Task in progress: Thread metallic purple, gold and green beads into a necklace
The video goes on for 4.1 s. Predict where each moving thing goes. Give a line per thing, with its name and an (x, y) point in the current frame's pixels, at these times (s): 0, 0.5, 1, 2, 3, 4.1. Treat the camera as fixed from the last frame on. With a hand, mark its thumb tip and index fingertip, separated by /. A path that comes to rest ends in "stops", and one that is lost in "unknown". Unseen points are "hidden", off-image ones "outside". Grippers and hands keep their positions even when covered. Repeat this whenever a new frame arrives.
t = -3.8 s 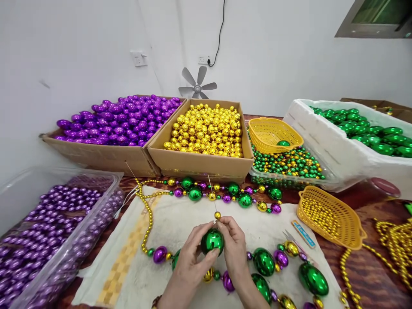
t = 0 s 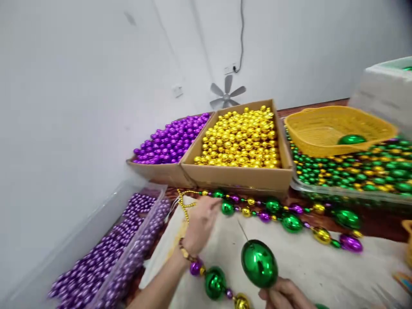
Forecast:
large green bead: hidden hidden (228, 252) (234, 252) (231, 241) (242, 236)
small purple bead: hidden hidden (139, 193) (206, 212) (219, 220) hidden
small gold bead: hidden hidden (241, 271) (251, 272) (244, 261) hidden
long beading needle: hidden hidden (220, 227) (223, 227) (231, 227) (258, 210)

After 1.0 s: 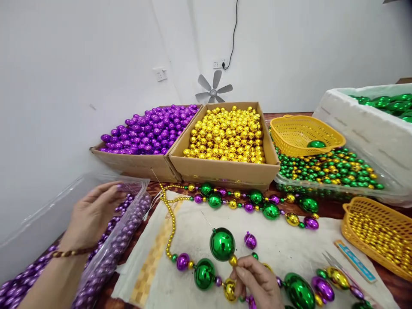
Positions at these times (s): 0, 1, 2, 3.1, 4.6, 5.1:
large green bead: (222, 244) (229, 243) (225, 233) (237, 227) (231, 237) (231, 232)
small purple bead: (121, 187) (203, 206) (217, 214) hidden hidden (221, 225)
small gold bead: (233, 260) (242, 260) (236, 250) hidden (232, 246) (241, 241)
long beading needle: (209, 221) (212, 221) (219, 220) (244, 204) (256, 171) (260, 197)
left hand: (125, 191)/(126, 185) (202, 207)/(201, 203) (213, 212)/(210, 200) (247, 209)/(242, 191) (243, 219)/(242, 197) (219, 224)/(219, 208)
right hand: (241, 266)/(235, 276) (249, 264)/(246, 275) (241, 254)/(237, 262) (253, 191)/(255, 197) (265, 189)/(261, 194) (285, 181)/(277, 185)

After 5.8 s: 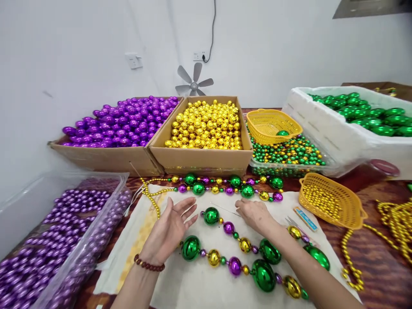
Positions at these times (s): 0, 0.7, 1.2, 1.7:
left hand: (174, 198)/(192, 199) (231, 206)/(248, 213) unknown
right hand: (240, 209)/(239, 211) (359, 257)/(352, 261) (371, 278)/(361, 274) (376, 275)/(366, 273)

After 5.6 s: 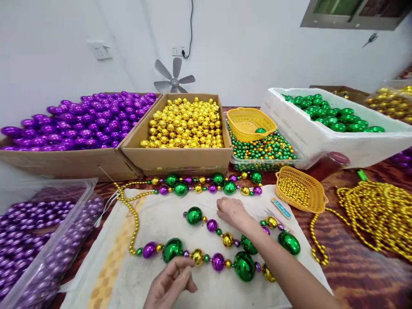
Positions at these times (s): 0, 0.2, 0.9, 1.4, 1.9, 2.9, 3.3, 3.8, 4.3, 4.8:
medium gold bead: hidden hidden hidden hidden hidden (138, 171) (136, 210) (136, 208) (135, 206) (157, 220)
long beading needle: (210, 209) (213, 209) (205, 187) (205, 168) (198, 172) (145, 174) (164, 218) (162, 228) (162, 227) (157, 210)
left hand: (188, 266)/(194, 265) (172, 254)/(178, 253) (145, 218)/(151, 216) (146, 205)/(149, 203) (123, 172)/(126, 168) (142, 172)/(141, 164) (133, 210)/(135, 203) (129, 207)/(134, 200) (129, 206)/(134, 198) (149, 218)/(157, 207)
right hand: (217, 210)/(219, 207) (221, 214)/(222, 208) (218, 202)/(217, 206) (207, 191)/(206, 191) (205, 198)/(203, 199) (163, 201)/(160, 202) (176, 234)/(174, 239) (177, 243)/(176, 250) (177, 241)/(175, 249) (171, 229)/(167, 234)

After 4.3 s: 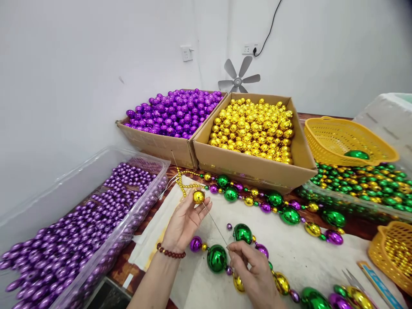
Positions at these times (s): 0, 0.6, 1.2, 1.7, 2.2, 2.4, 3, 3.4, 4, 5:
medium gold bead: (199, 197) (219, 222) hidden hidden hidden hidden (226, 227) (224, 223) hidden (209, 223)
small green bead: hidden hidden hidden hidden hidden (283, 190) (202, 186) (206, 190) (228, 192) (205, 215)
long beading needle: (217, 227) (214, 207) hidden hidden hidden hidden (218, 210) (216, 208) hidden (279, 232)
left hand: (195, 195)/(198, 188) (214, 216)/(219, 206) (287, 212)/(291, 200) (364, 182)/(362, 182) (384, 185)/(387, 183) (307, 189)/(309, 182) (202, 185)/(205, 182) (205, 190)/(207, 184) (237, 204)/(239, 214) (215, 199)/(220, 200)
right hand: (232, 251)/(227, 257) (227, 235)/(221, 236) (243, 222)/(238, 223) unknown

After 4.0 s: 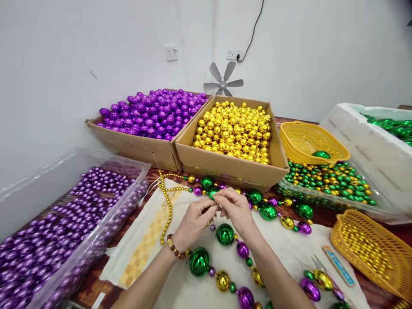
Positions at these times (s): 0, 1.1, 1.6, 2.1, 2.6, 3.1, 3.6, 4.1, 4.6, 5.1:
small green bead: (212, 195) (189, 219) stops
purple, gold and green bead strand: (245, 297) (245, 297) (245, 297) (245, 297) (224, 284) (224, 283) (199, 268) (204, 255) (208, 252) outside
thin threading needle: (156, 161) (156, 161) (156, 161) (154, 160) (140, 193) (147, 172) (158, 167) (166, 161) (166, 150) (165, 148)
left hand: (218, 206)/(220, 216) (198, 203)/(203, 204) (189, 208)/(187, 218) (163, 162)/(163, 161) (140, 221)/(147, 214) (166, 197)/(171, 196) (155, 189)/(157, 185) (158, 170)/(159, 169) (160, 150)/(160, 149) (158, 145)/(158, 146)
right hand: (220, 196)/(217, 198) (260, 228)/(255, 229) (219, 210)/(216, 217) (230, 206)/(228, 214) (220, 195)/(218, 202) (212, 191)/(209, 195) (157, 209)/(150, 200) (148, 206)/(139, 219) (153, 193)/(143, 204) (152, 189)/(145, 198)

